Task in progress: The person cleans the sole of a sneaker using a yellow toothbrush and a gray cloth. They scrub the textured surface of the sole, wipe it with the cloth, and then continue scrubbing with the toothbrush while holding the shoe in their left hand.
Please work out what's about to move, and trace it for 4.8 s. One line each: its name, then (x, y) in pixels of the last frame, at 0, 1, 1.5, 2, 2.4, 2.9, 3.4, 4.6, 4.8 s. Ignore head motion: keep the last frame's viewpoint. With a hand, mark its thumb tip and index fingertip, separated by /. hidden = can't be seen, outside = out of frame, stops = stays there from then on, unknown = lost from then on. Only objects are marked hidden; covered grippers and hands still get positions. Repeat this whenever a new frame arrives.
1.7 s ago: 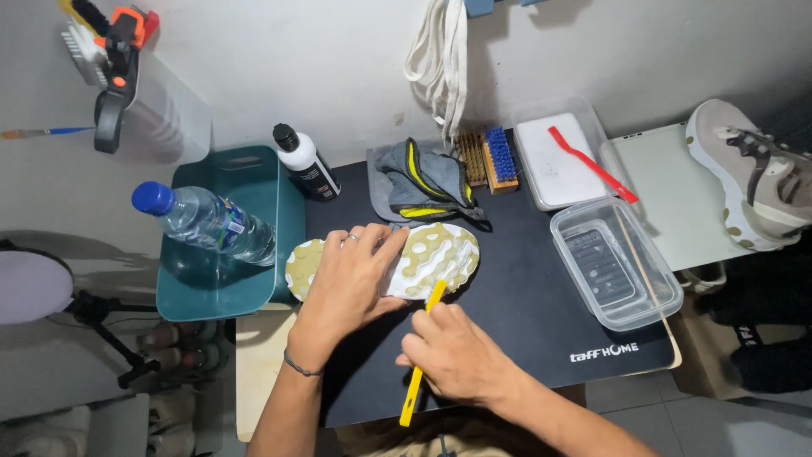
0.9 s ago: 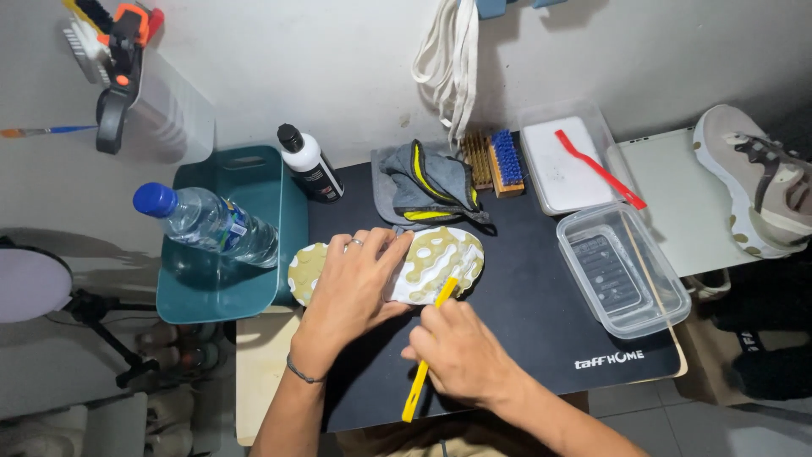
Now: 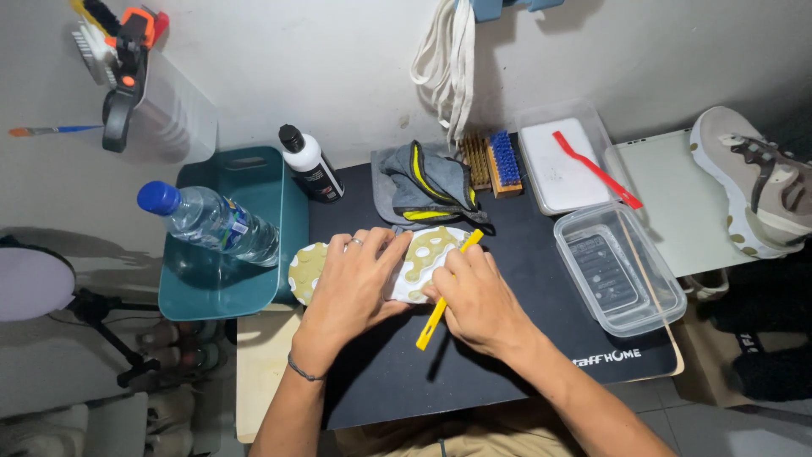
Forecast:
yellow toothbrush: (447, 291) (424, 304) (431, 293) (438, 290) (430, 335) (429, 352) (431, 352) (433, 326) (441, 317)
right hand: (425, 290)/(446, 291) (410, 297)/(436, 306) (415, 285)/(437, 295) (424, 284)/(441, 291) (406, 335)/(434, 337) (404, 352)/(436, 353) (405, 354)/(435, 354) (415, 317)/(440, 328) (424, 306)/(447, 318)

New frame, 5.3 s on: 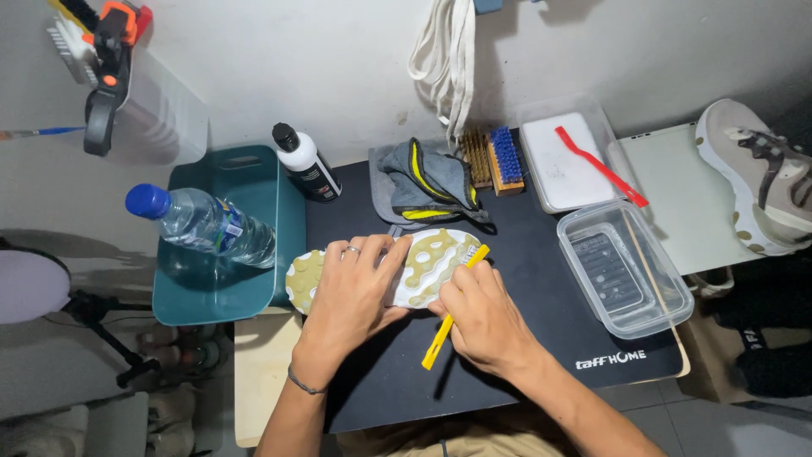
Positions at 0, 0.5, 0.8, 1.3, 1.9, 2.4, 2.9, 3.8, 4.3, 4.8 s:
yellow toothbrush: (453, 308) (449, 298) (442, 317) (432, 348) (414, 360) (416, 348) (418, 341) (423, 367) (429, 348) (433, 339)
right hand: (430, 307)/(452, 309) (427, 298)/(446, 300) (418, 316)/(438, 315) (408, 348)/(435, 348) (389, 357)/(419, 361) (393, 347)/(419, 349) (397, 336)/(424, 340) (396, 371)/(429, 367) (402, 350)/(432, 348) (407, 341)/(435, 338)

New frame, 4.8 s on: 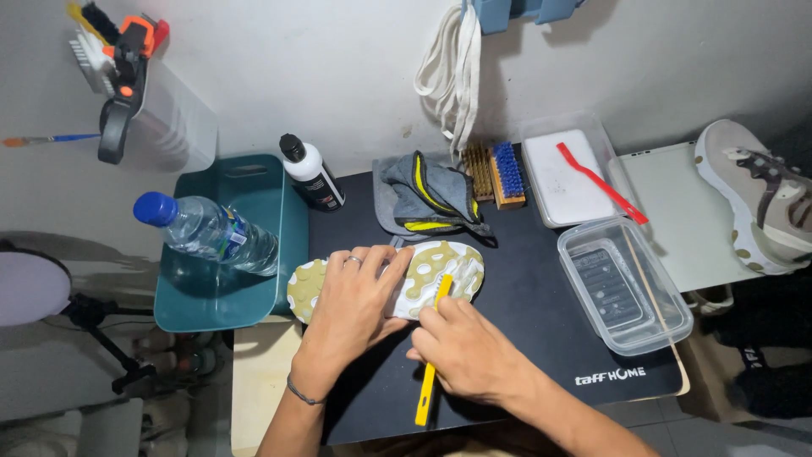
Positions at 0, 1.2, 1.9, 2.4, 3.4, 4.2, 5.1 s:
yellow toothbrush: (433, 350) (433, 353) (457, 307) (437, 314) (533, 300) (624, 204) (581, 225)
right hand: (407, 351)/(435, 350) (412, 346)/(437, 355) (439, 305)/(458, 314) (422, 310)/(446, 317) (522, 305)/(521, 294) (610, 186)/(604, 186) (558, 228)/(580, 209)

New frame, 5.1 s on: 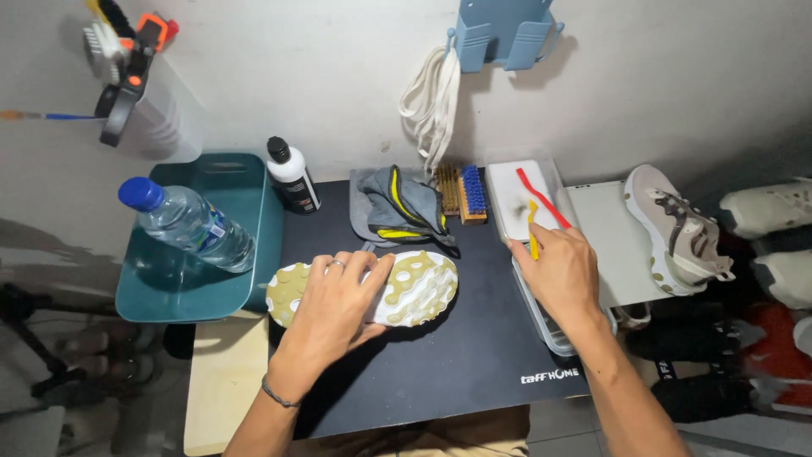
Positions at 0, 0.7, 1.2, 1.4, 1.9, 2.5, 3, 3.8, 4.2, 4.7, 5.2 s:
yellow toothbrush: (533, 235) (515, 223) stops
gray and yellow cloth: (405, 207) (405, 207) (392, 210) (417, 199) (450, 277) (449, 279) (447, 286) (449, 289) (454, 287) (470, 292) (466, 296)
right hand: (513, 243)/(532, 228) (447, 220)/(450, 212) (396, 206)/(406, 189) (434, 212)/(445, 196) (438, 295)/(438, 258) (431, 286)/(429, 276) (431, 288)/(437, 267) (427, 291)/(427, 290) (436, 269)/(439, 266) (439, 272)/(440, 272) (435, 290)/(428, 281)

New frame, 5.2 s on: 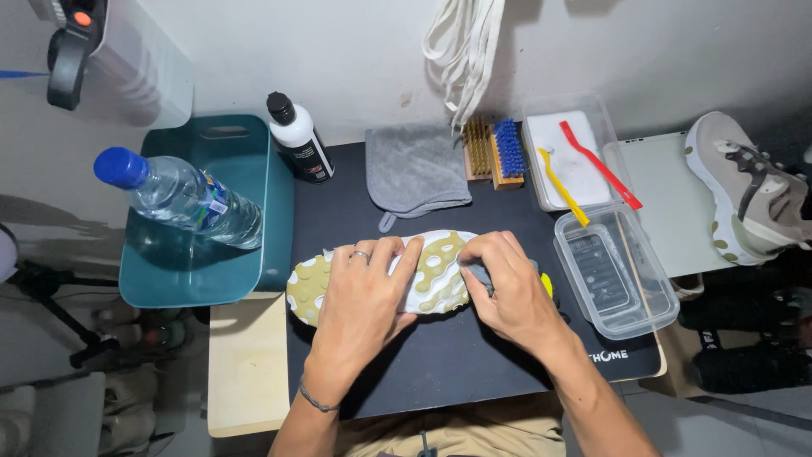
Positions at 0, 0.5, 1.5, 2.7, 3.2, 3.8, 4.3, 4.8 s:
gray and yellow cloth: (501, 274) (492, 278) (494, 299) (475, 313) (465, 315) (477, 306) (500, 293) (503, 289)
left hand: (404, 312)/(418, 247) (403, 312)/(417, 246) (411, 312)/(422, 242) (393, 305)/(415, 241) (393, 294)/(414, 240) (397, 315)/(414, 242) stops
right hand: (466, 269)/(458, 259) (458, 265)/(454, 264) (443, 290)/(445, 279) (433, 301)/(433, 291) (410, 309)/(407, 300) (438, 301)/(432, 291) (466, 291)/(465, 284) (478, 269)/(478, 262)

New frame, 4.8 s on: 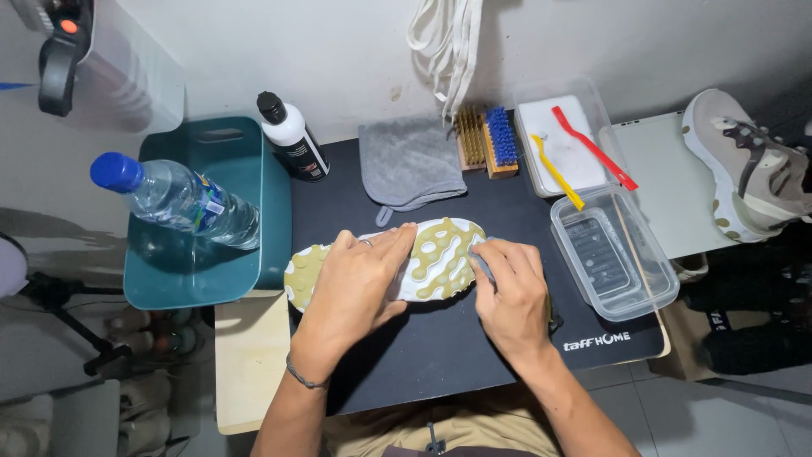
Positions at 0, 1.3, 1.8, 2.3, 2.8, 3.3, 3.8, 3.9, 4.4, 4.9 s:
gray and yellow cloth: (500, 274) (489, 278) (504, 277) (501, 252) (501, 261) (499, 281) (496, 286) (495, 280) (492, 256) (483, 254)
right hand: (474, 256)/(473, 249) (468, 278)/(469, 258) (473, 268)/(459, 256) (484, 244)/(480, 230) (475, 253)/(469, 239) (465, 271)/(458, 260) (460, 276)/(456, 268) (464, 268)/(463, 258) (476, 244)/(476, 235) (467, 243)/(467, 234)

